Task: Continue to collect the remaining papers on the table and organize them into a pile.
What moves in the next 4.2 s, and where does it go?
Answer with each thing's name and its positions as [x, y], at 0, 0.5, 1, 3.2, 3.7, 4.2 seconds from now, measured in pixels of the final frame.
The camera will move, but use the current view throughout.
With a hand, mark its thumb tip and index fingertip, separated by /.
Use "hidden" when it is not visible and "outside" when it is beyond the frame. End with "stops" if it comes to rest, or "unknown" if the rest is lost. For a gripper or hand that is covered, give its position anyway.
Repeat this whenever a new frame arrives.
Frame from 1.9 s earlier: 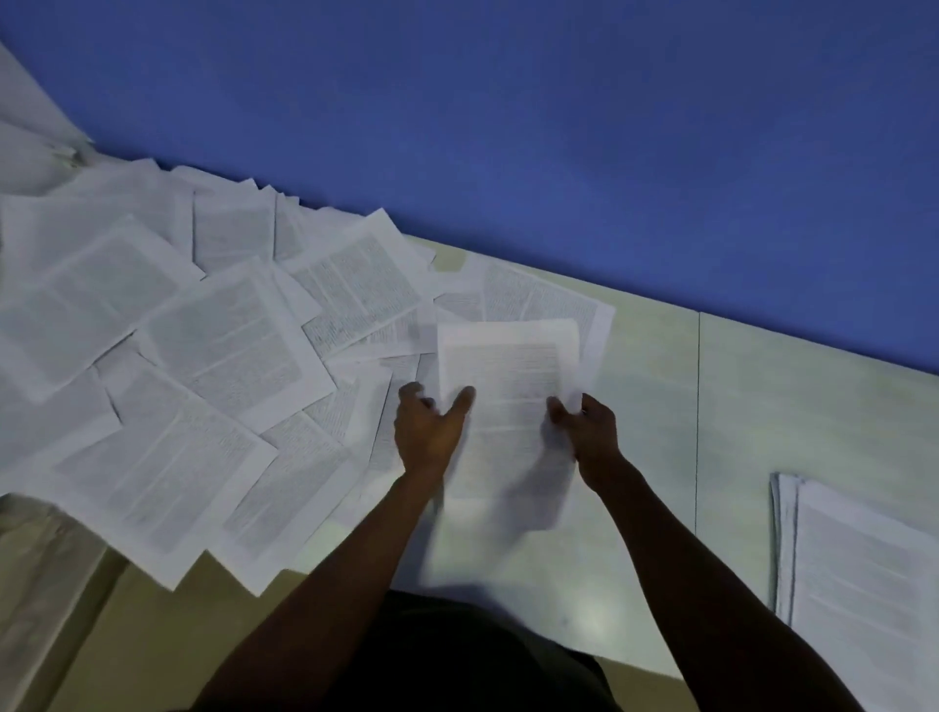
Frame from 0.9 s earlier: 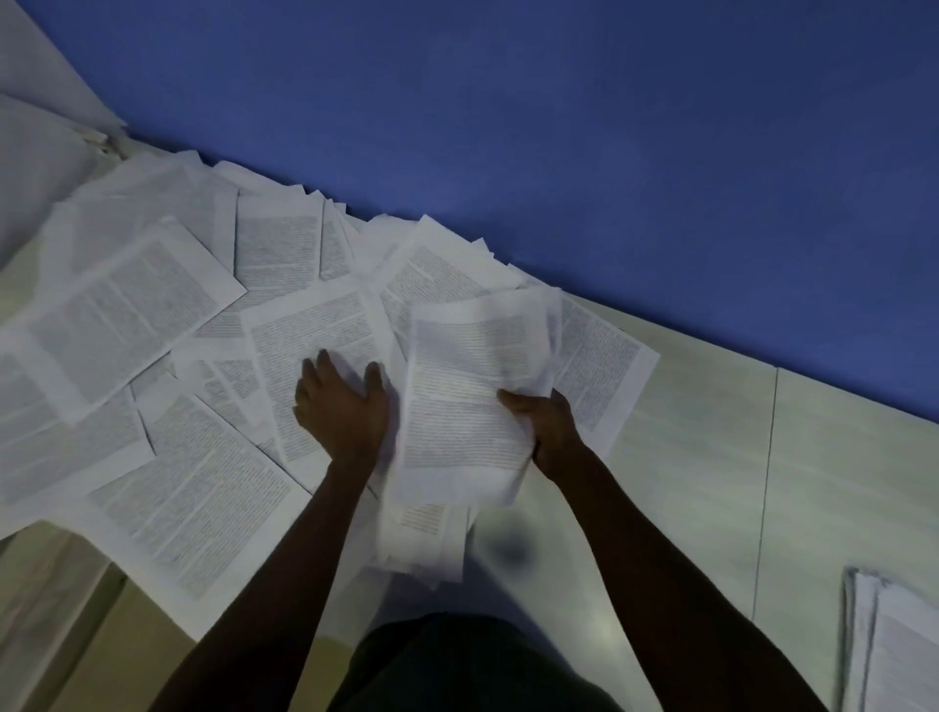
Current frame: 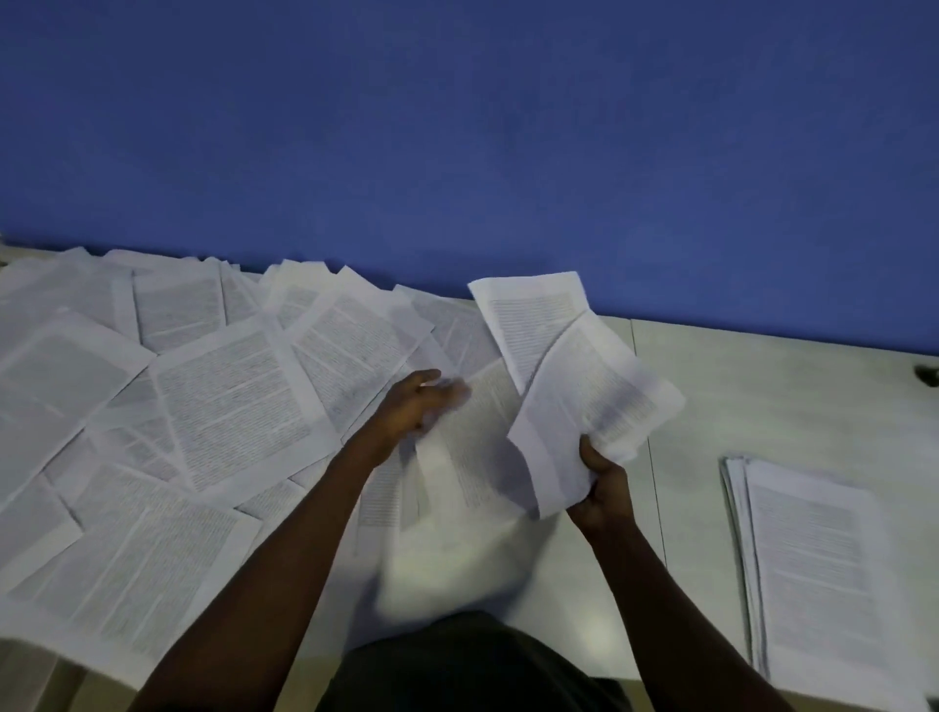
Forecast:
bunch of printed sheets: [584, 404] [533, 463] [519, 478] hidden hidden [442, 432]
left hand: [467, 387]/[450, 385] [456, 489]/[442, 471] [444, 487]/[431, 474] unknown
right hand: [578, 447]/[565, 423] [569, 467]/[589, 463] [569, 454]/[587, 437] [392, 353]/[415, 348] [453, 345]/[461, 346] [505, 428]/[508, 419]

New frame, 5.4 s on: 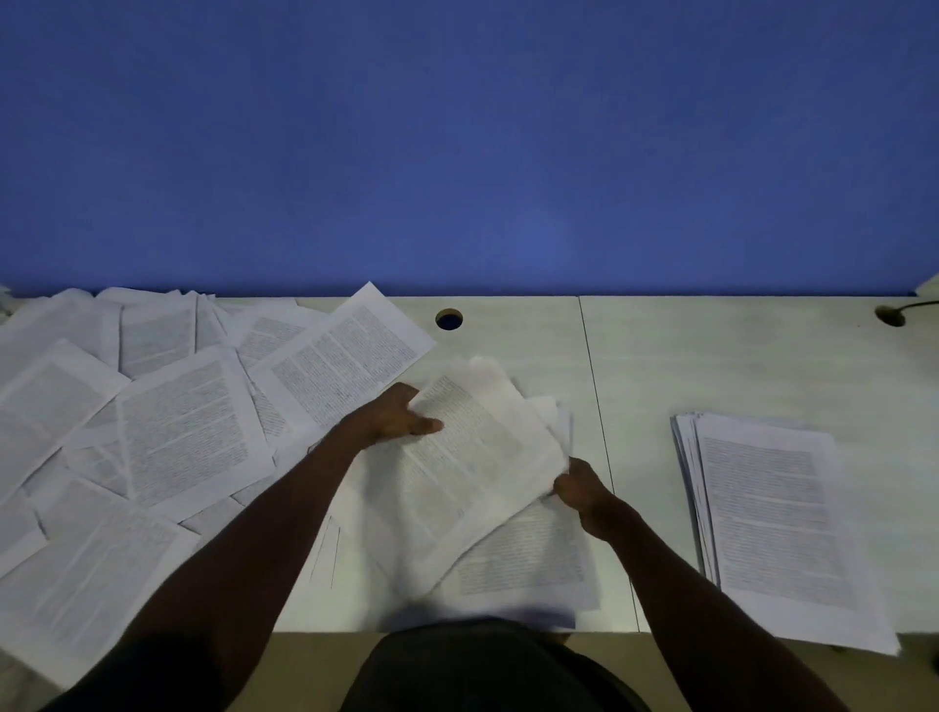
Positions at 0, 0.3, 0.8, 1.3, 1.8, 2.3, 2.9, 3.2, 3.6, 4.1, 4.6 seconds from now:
bunch of printed sheets: [472, 477] [490, 443] [495, 470] [466, 426] [466, 471] [522, 514] [771, 529] [790, 532] hidden hidden hidden
thick stack of printed papers: [778, 526] [778, 526] [778, 526] [778, 526] [778, 526] [778, 526] [778, 526] [760, 527] [767, 523] [563, 452] [519, 484]
single printed sheet: hidden hidden hidden hidden hidden hidden hidden hidden hidden [805, 533] [781, 522]
left hand: [442, 419]/[421, 392] [454, 445]/[454, 417] [470, 438]/[469, 419] [454, 440]/[452, 427] [413, 449]/[413, 435] [449, 461]/[458, 458] [722, 515]/[703, 500] [771, 531]/[699, 497] [786, 527]/[724, 516] [540, 478]/[520, 452] [489, 495]/[469, 485]
right hand: [534, 485]/[532, 473] [543, 461]/[531, 456] [531, 440]/[524, 431] [547, 477]/[540, 466] [515, 515]/[520, 493] [582, 529]/[576, 521] [823, 580]/[848, 604] [846, 611]/[889, 636] [859, 619]/[864, 596] [627, 538]/[630, 515] [691, 547]/[752, 524]

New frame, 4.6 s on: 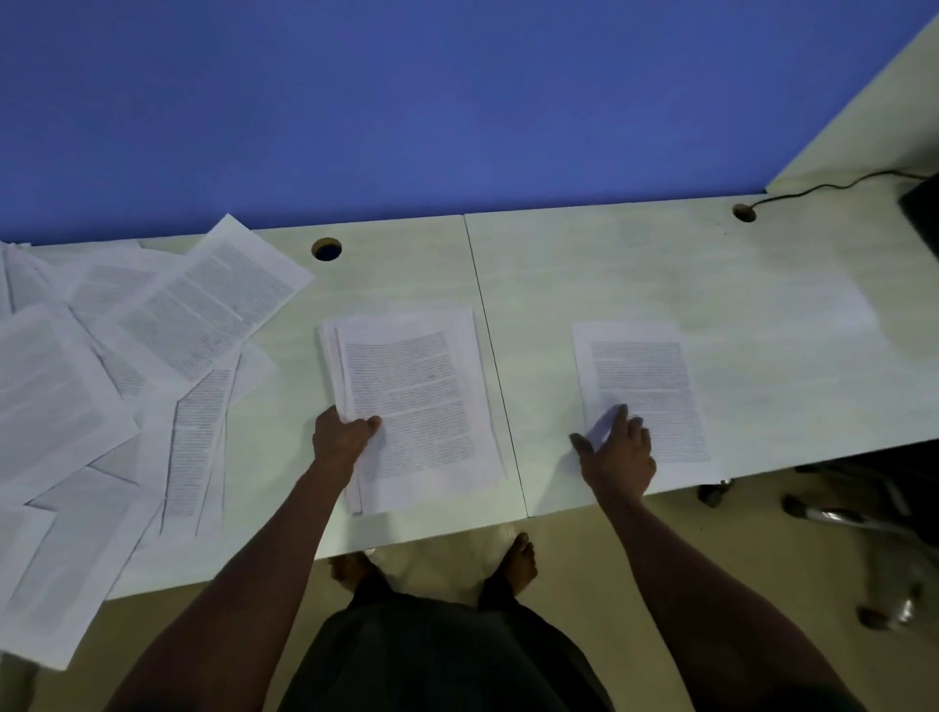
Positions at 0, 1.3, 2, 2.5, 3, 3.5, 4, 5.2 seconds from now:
thick stack of printed papers: [414, 408] [416, 410] [415, 408] [429, 373] stops
single printed sheet: [643, 404] [413, 415] [397, 409] hidden hidden hidden hidden hidden
bunch of printed sheets: hidden hidden hidden hidden outside outside outside [26, 392]
left hand: [379, 422]/[361, 415] [354, 443]/[357, 445] [367, 407]/[329, 377] [154, 440]/[133, 433] outside outside [1, 520]/outside outside
right hand: [573, 440]/[623, 411] [453, 385]/[468, 377] [430, 419]/[481, 378] [215, 406]/[218, 393] [9, 442]/[58, 370] outside/[68, 400] outside/[66, 404] [17, 357]/[70, 337]

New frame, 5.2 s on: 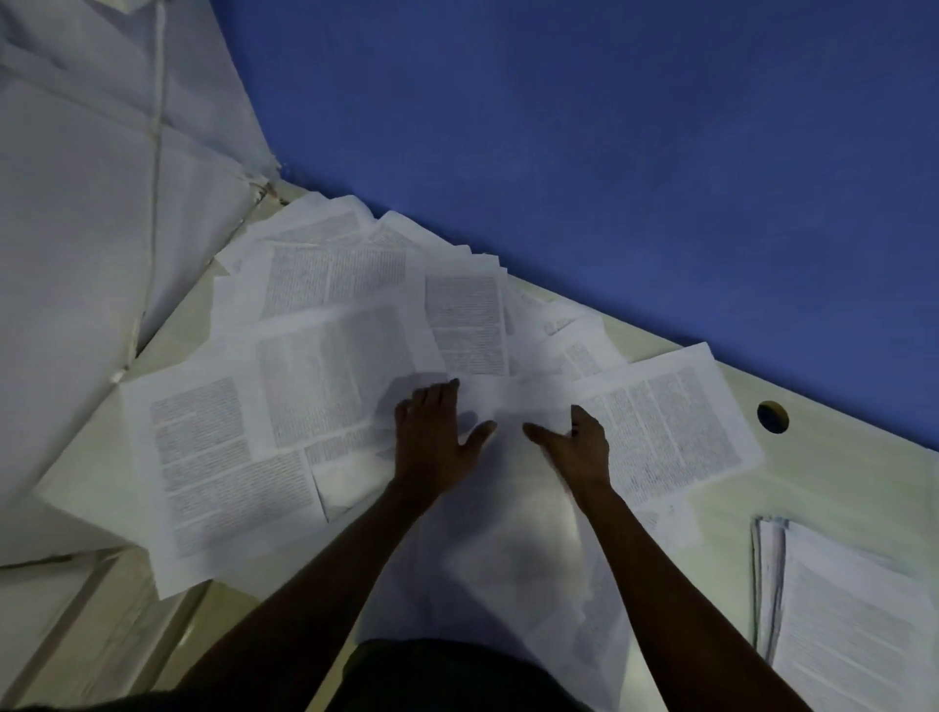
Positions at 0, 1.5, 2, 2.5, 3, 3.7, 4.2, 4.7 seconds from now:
bunch of printed sheets: [506, 455] [509, 419] [477, 392] [467, 396] [470, 382] [532, 459] [564, 557] [585, 569]
left hand: [489, 419]/[452, 383] [459, 400]/[444, 414] [434, 378]/[411, 352] [434, 376]/[389, 375] [458, 376]/[410, 362] [452, 389]/[422, 364] [470, 504]/[452, 485] [483, 517]/[442, 479]
right hand: [523, 425]/[544, 409] [515, 419]/[539, 405] [485, 386]/[543, 354] [484, 409]/[537, 394] [483, 381]/[506, 363] [573, 492]/[576, 469] [629, 552]/[626, 523] [640, 565]/[648, 536]

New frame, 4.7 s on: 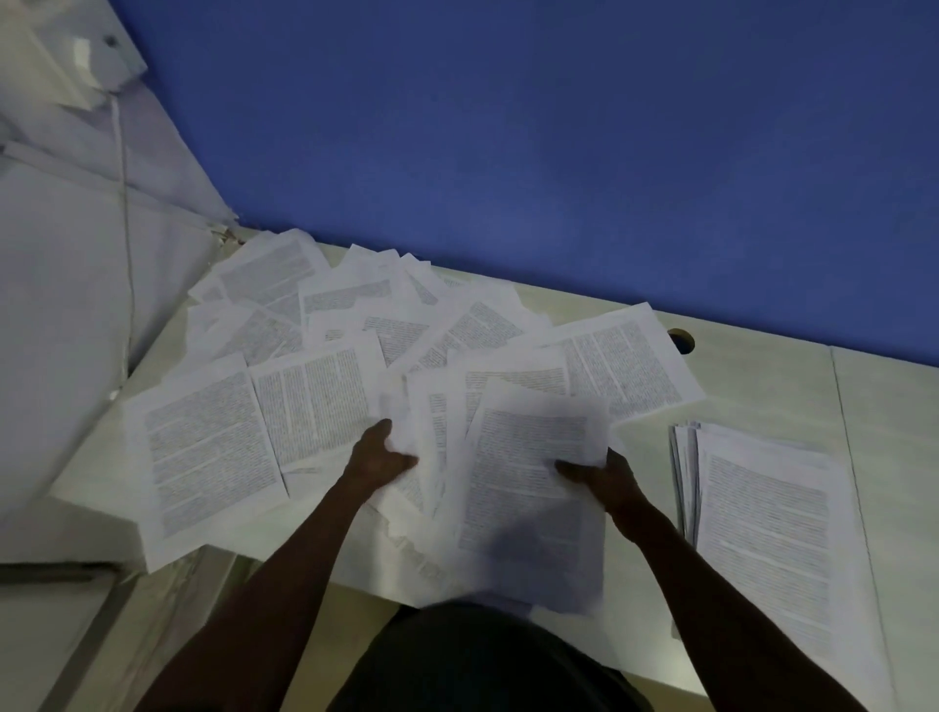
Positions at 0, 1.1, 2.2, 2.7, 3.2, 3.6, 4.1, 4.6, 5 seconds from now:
bunch of printed sheets: [514, 484] [541, 471] [545, 512] [532, 496] [533, 456] [518, 457] [446, 456] [478, 460] [454, 430]
left hand: [420, 455]/[388, 435] [420, 408]/[402, 417] [432, 433]/[400, 423] [509, 483]/[487, 465] [503, 443]/[506, 421] [497, 455]/[492, 435] [435, 465]/[411, 486] [450, 475]/[440, 485] [457, 457]/[440, 466]
right hand: [551, 465]/[563, 447] [588, 461]/[590, 452] [579, 499]/[575, 479] [551, 493]/[574, 448] [572, 434]/[577, 410] [543, 461]/[550, 449] [469, 451]/[477, 399] [470, 440]/[462, 379] [477, 406]/[470, 394]

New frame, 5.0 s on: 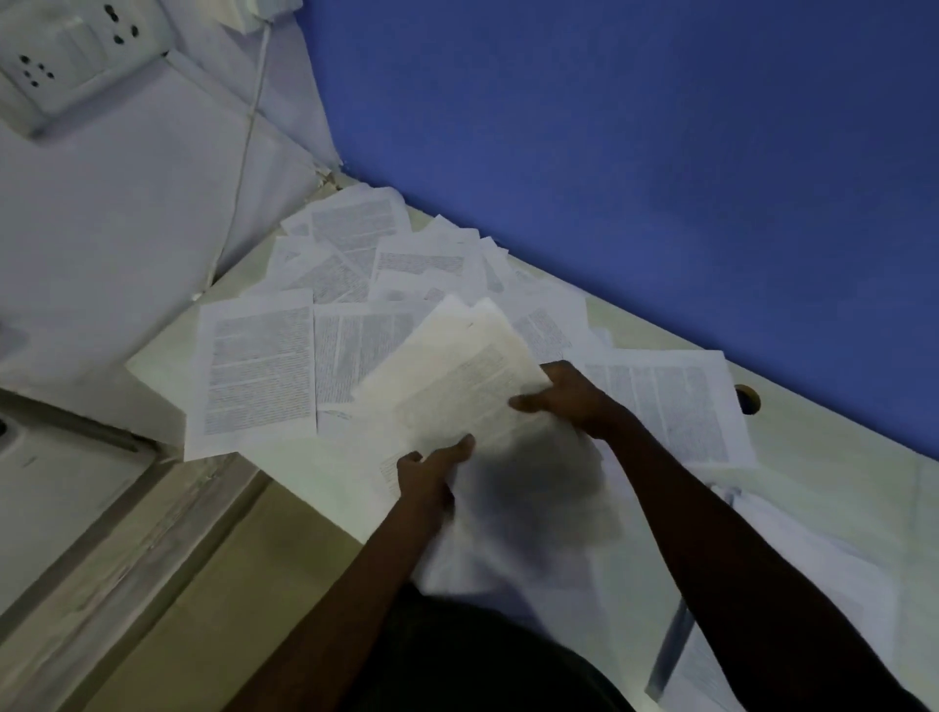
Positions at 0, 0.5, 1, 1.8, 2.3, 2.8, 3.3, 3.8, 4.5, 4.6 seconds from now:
bunch of printed sheets: [484, 418] [573, 456] [547, 485] [561, 470] [541, 442] [527, 510] [586, 506] [668, 633] [786, 659] [793, 662]
left hand: [480, 445]/[461, 449] [490, 517]/[513, 488] [510, 485]/[520, 468] [542, 452]/[554, 417] [514, 415]/[508, 418] [461, 437]/[472, 433] [545, 465]/[543, 444] [657, 584]/[682, 546] [757, 632]/[721, 588] [744, 625]/[708, 570]
right hand: [513, 403]/[510, 389] [617, 451]/[621, 437] [596, 485]/[604, 465] [597, 486]/[608, 453] [631, 537]/[610, 520] [603, 575]/[603, 545] [620, 565]/[618, 536] [778, 612]/[759, 574] [852, 706]/[914, 708] [846, 679]/[886, 666]

